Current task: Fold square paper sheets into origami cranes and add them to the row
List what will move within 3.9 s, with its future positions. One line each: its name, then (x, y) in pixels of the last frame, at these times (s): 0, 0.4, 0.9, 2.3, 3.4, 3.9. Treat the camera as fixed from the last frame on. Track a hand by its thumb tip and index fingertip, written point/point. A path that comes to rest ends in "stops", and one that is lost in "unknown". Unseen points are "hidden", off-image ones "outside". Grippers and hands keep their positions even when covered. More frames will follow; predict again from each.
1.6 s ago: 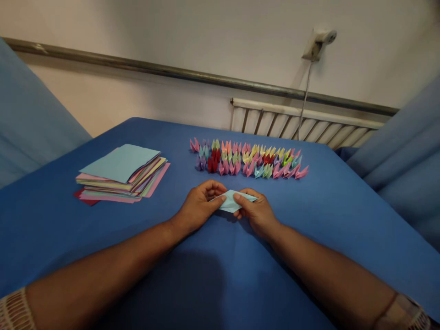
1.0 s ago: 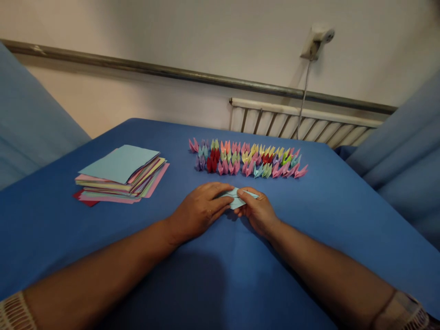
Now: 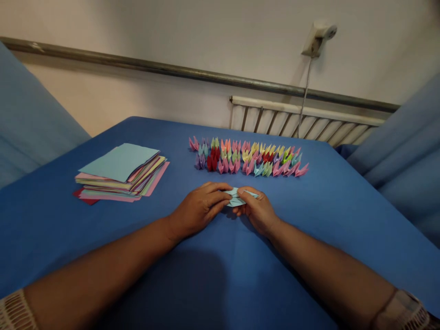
left hand: (227, 204)/(235, 200) (227, 204)/(233, 200) (230, 206)/(234, 203) (229, 196)/(227, 188) (227, 194)/(230, 192) (224, 206)/(226, 206)
right hand: (237, 190)/(232, 193) (237, 191)/(232, 196) (237, 190)/(231, 195) (231, 197)/(229, 196) (235, 198)/(233, 188) (232, 206)/(232, 208)

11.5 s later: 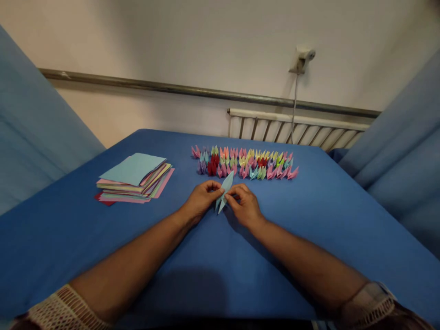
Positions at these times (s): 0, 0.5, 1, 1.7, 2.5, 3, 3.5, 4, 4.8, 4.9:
light blue folded origami paper: (225, 192) (222, 189) (222, 189) (222, 204) (221, 195) (218, 204) (217, 208) (217, 209) (220, 193) (221, 191)
left hand: (227, 190)/(222, 191) (222, 189)/(219, 190) (222, 187)/(219, 192) (219, 202)/(218, 196) (223, 192)/(219, 190) (220, 189)/(218, 189) (218, 184)/(213, 188) (223, 190)/(218, 195) (222, 189)/(217, 190) (221, 189)/(216, 187)
right hand: (227, 196)/(226, 198) (223, 188)/(226, 192) (220, 192)/(223, 193) (223, 191)/(224, 199) (221, 190)/(226, 194) (217, 198)/(223, 201) (216, 204)/(221, 206) (215, 205)/(219, 206) (222, 189)/(225, 192) (223, 189)/(227, 187)

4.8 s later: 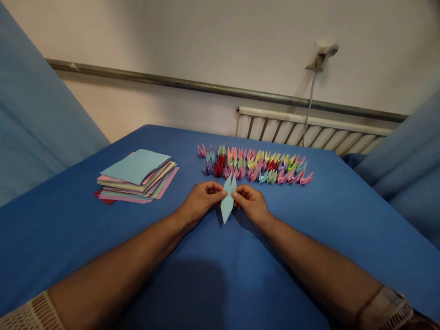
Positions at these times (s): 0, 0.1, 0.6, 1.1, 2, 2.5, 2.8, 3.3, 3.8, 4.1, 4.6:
light blue folded origami paper: (228, 197) (230, 195) (230, 195) (229, 194) (228, 201) (225, 202) (225, 205) (229, 198) (229, 195) (231, 192) (227, 184)
right hand: (231, 193)/(233, 196) (232, 192)/(236, 191) (234, 193)/(233, 191) (234, 194)/(233, 191) (229, 199)/(235, 199) (228, 196)/(231, 198) (225, 198)/(230, 202) (232, 191)/(234, 195) (232, 193)/(235, 195) (233, 191)/(239, 196) (230, 200)/(223, 197)

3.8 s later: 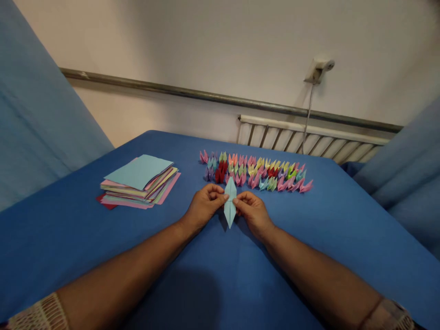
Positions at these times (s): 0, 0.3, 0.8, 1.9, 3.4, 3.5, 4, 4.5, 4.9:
light blue folded origami paper: (230, 202) (233, 199) (229, 191) (233, 203) (227, 203) (227, 204) (233, 196) (228, 191) (230, 193)
left hand: (230, 196)/(223, 195) (231, 198)/(229, 197) (232, 196)/(235, 200) (231, 207)/(236, 204) (232, 198)/(225, 204) (232, 196)/(225, 204) (234, 197)/(231, 204) (230, 198)/(226, 197) (230, 198)/(228, 198)
right hand: (234, 199)/(236, 202) (234, 198)/(240, 203) (232, 206)/(225, 203) (236, 197)/(242, 198) (228, 207)/(232, 213) (227, 209)/(232, 213) (235, 200)/(236, 204) (242, 194)/(234, 202) (235, 201)/(235, 206)

